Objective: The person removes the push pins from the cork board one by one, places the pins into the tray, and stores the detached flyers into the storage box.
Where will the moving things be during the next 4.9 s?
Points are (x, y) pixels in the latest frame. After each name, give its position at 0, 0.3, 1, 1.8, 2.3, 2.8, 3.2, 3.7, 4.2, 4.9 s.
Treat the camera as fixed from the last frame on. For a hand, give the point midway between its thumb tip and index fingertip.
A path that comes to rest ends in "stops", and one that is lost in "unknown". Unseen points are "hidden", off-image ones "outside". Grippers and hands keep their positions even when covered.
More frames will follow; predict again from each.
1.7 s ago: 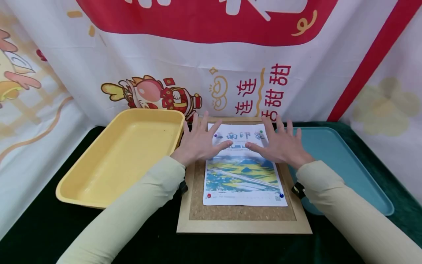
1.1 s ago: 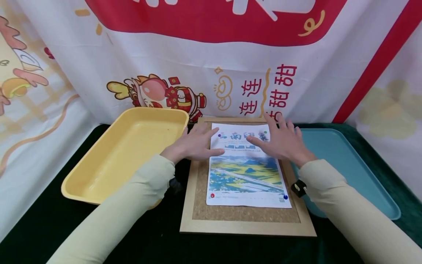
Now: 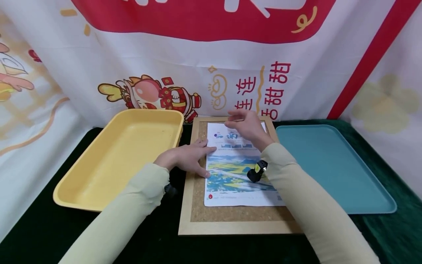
right hand: (223, 118) (217, 125) (215, 133) (213, 135) (212, 136) (214, 137) (217, 136) (218, 136) (216, 135) (217, 132)

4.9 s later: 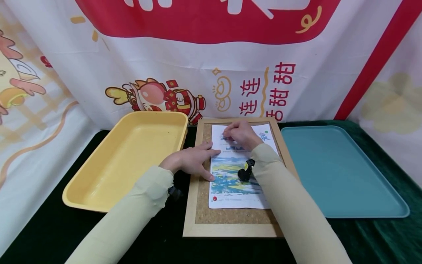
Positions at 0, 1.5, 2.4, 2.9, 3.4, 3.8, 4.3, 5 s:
purple push pin: hidden (243, 125) (255, 123) (259, 122) (262, 122) (266, 121) (272, 122) (283, 121)
right hand: (221, 134) (239, 126) (251, 122) (256, 121) (258, 121) (262, 121) (269, 121) (280, 118)

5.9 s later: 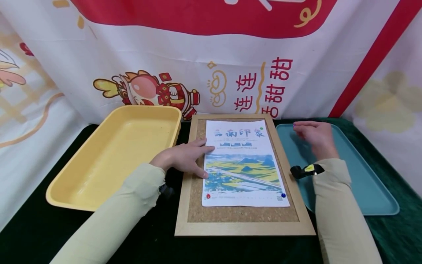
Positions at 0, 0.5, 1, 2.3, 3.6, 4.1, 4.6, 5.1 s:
purple push pin: (294, 127) (293, 134) (293, 137) (292, 139) hidden hidden hidden hidden
right hand: (291, 123) (290, 129) (291, 130) (292, 131) (277, 121) (267, 121) (262, 124) (261, 128)

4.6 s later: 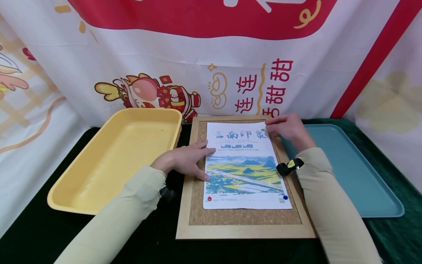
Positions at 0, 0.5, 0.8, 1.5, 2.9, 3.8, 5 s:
green push pin: (262, 130) (262, 130) (262, 130) (263, 130) (269, 134) (272, 134) (276, 133)
right hand: (263, 125) (262, 129) (262, 129) (259, 128) (265, 131) (268, 132) (272, 131)

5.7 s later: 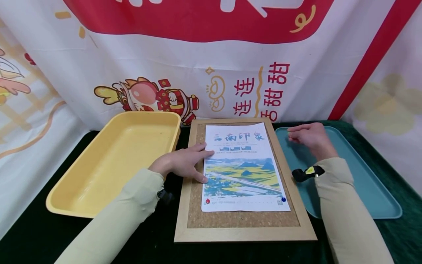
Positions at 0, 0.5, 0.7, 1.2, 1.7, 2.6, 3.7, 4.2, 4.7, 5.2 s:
green push pin: (289, 133) (295, 136) (296, 139) (296, 143) stops
right hand: (285, 131) (293, 134) (294, 135) (292, 140) (292, 138) (293, 137) (281, 127) (263, 125) (239, 135) (218, 154)

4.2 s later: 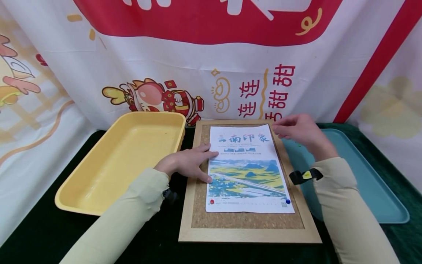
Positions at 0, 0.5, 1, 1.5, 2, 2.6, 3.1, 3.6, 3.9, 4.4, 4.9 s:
red push pin: (212, 202) (212, 202) (212, 202) (212, 202) (212, 202) (212, 202) (212, 202) (212, 202) (212, 202) (212, 199) (216, 174)
right hand: (268, 127) (244, 137) (223, 155) (214, 168) (205, 185) (207, 194) (208, 200) (208, 202) (209, 202) (210, 196) (214, 174)

